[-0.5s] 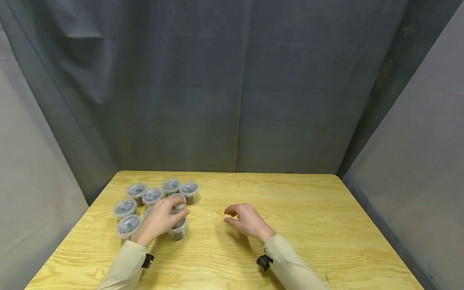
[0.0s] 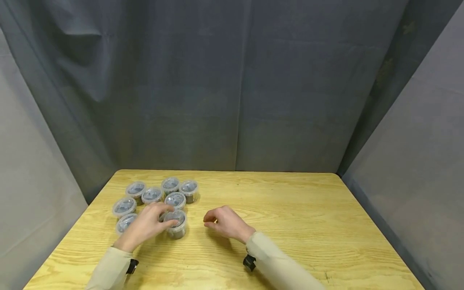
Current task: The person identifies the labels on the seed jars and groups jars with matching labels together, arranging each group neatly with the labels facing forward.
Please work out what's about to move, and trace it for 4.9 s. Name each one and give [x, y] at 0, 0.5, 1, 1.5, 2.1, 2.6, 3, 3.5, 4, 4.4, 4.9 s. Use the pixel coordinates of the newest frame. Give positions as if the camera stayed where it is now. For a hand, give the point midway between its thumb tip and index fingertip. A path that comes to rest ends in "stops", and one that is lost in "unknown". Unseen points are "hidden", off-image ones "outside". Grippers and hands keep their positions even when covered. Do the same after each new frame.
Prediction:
clear seed jar with green label: [175, 224] [175, 224] [175, 223] [178, 223] [194, 212] [208, 207] [217, 204] [225, 201] [231, 198] stops
left hand: [186, 214] [185, 226] [184, 228] [186, 227] [203, 212] [216, 204] [226, 201] [229, 195] [232, 198] stops
right hand: [211, 221] [194, 219] [192, 222] [193, 223] [209, 212] [222, 207] [231, 206] [240, 202] [247, 199] stops

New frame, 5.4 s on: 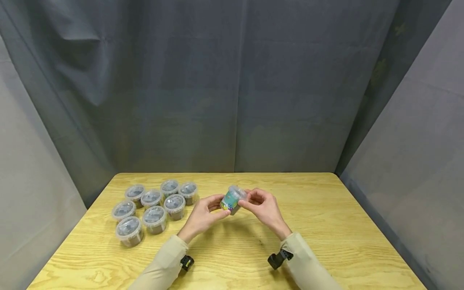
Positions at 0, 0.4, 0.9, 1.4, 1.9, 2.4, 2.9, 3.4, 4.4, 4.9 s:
right hand: [250, 199] [248, 197] [248, 196] [243, 188] [244, 189] [242, 188] [242, 190] [243, 189] [245, 185] [248, 187]

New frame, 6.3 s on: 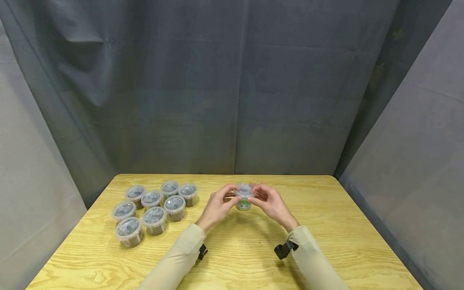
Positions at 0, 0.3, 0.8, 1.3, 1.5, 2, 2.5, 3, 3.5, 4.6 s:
clear seed jar with green label: [244, 197] [246, 194] [256, 194] [265, 191] [268, 190] [272, 190] stops
left hand: [247, 192] [249, 191] [258, 190] [264, 190] [266, 190] [270, 192] [273, 193] [270, 192] [262, 192] [222, 196]
right hand: [256, 195] [256, 195] [265, 195] [274, 192] [277, 191] [282, 192] [284, 192] [283, 188] [281, 184] [239, 203]

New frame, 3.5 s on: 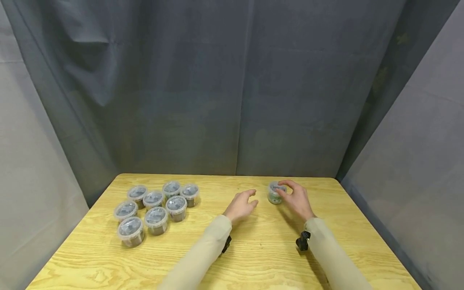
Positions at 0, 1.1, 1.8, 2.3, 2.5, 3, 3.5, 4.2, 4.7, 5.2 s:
clear seed jar with orange label: [190, 196] [190, 196] [190, 196] [190, 196] [190, 196] [191, 195] [196, 195] [210, 196] [219, 198] [226, 196]
left hand: [263, 193] [224, 196] [199, 189] [197, 192] [199, 193] [200, 198] [206, 197] [218, 196] [225, 197] [231, 191]
right hand: [282, 186] [241, 204] [220, 201] [209, 196] [207, 194] [207, 195] [210, 194] [222, 193] [230, 195] [238, 192]

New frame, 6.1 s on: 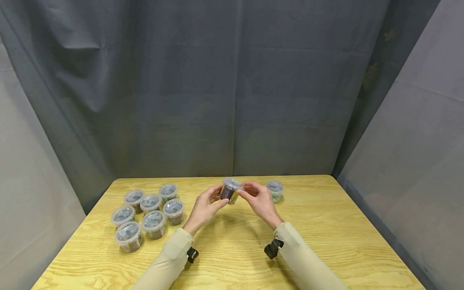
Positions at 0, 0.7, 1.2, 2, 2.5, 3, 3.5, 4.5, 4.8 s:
clear seed jar with orange label: [230, 191] [231, 192] [234, 192] [235, 195] stops
left hand: [232, 191] [235, 193] [238, 194] [239, 197] [240, 197] [240, 197] [242, 198] stops
right hand: [245, 188] [247, 189] [249, 192] [250, 195] stops

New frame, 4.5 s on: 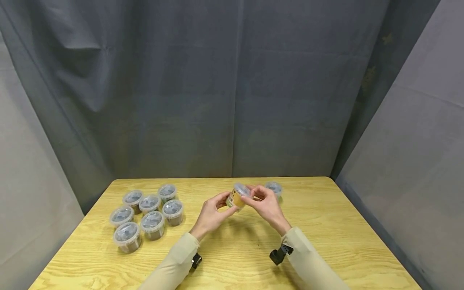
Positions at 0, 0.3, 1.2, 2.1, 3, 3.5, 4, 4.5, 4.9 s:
clear seed jar with orange label: [239, 197] [238, 197] [239, 196] [246, 201] [255, 206] [262, 214] [269, 216] [276, 213] [279, 212]
left hand: [242, 198] [243, 199] [243, 199] [245, 195] [259, 200] [265, 208] [272, 211] [278, 210] [281, 209]
right hand: [253, 196] [252, 196] [254, 194] [259, 197] [269, 203] [274, 210] [281, 213] [287, 211] [289, 211]

